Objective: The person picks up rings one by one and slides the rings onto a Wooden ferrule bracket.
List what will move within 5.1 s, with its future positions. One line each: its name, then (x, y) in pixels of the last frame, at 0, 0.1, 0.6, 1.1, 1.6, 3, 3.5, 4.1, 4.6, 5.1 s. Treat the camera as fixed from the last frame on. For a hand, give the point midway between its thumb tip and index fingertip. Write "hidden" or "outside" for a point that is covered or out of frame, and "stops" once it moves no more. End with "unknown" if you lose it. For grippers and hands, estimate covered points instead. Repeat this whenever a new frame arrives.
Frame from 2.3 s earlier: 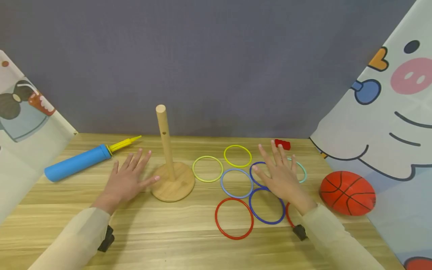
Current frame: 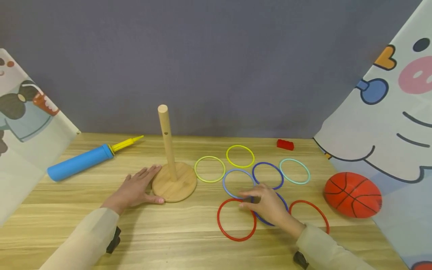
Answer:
red plastic ring: (237, 220) (237, 220) (237, 219) (235, 222) (234, 223) (233, 216) (235, 194) (227, 141) (191, 114) (178, 131)
right hand: (240, 202) (240, 202) (241, 205) (239, 208) (238, 207) (240, 199) (245, 175) (239, 122) (207, 97) (193, 116)

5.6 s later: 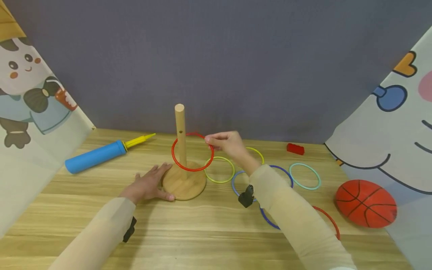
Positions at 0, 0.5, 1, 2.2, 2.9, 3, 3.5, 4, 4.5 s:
red plastic ring: (193, 152) (188, 171) (187, 178) stops
right hand: (207, 140) (202, 158) (199, 166) (215, 168) (255, 178) (261, 180) (296, 192) (334, 211) (340, 223)

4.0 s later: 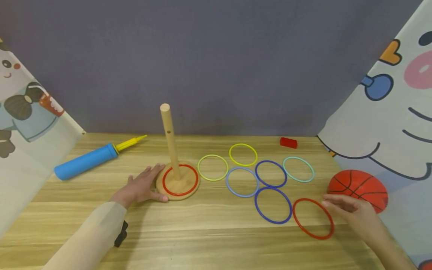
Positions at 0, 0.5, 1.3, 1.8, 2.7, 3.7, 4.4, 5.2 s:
red plastic ring: (313, 219) (313, 219) (313, 220) (313, 225) (310, 225) (299, 205) (252, 166) (191, 118)
right hand: (327, 203) (334, 214) (326, 213) (323, 214) (322, 214) (313, 189) (266, 147) (207, 100)

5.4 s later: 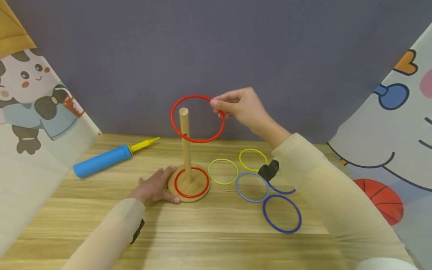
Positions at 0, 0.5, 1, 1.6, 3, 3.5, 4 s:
red plastic ring: (198, 119) (191, 143) (192, 166) (193, 178) (190, 183) stops
right hand: (213, 104) (204, 132) (204, 157) (204, 168) (208, 170) (227, 170) (256, 175)

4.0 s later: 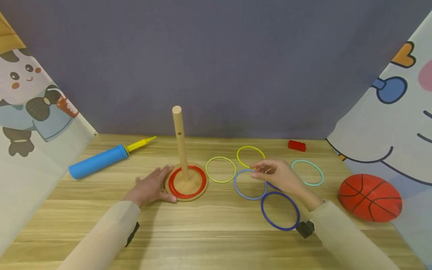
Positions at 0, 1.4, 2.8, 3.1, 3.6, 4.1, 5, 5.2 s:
dark blue plastic ring: (280, 211) (281, 211) (276, 203) (271, 197) (259, 178) (242, 147) (197, 114) (194, 118)
right hand: (253, 173) (286, 197) (282, 185) (278, 178) (266, 159) (249, 126) (208, 94) (204, 101)

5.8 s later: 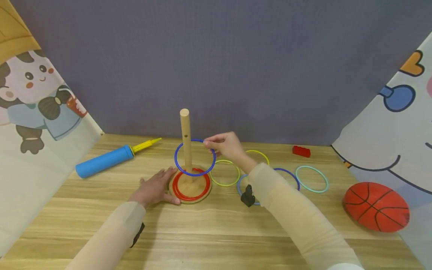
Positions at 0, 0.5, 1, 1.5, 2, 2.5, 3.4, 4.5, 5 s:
dark blue plastic ring: (195, 157) (191, 178) (192, 181) stops
right hand: (205, 144) (200, 164) (201, 169) (200, 169) (212, 168) (237, 167) (258, 171) (253, 179) (254, 180)

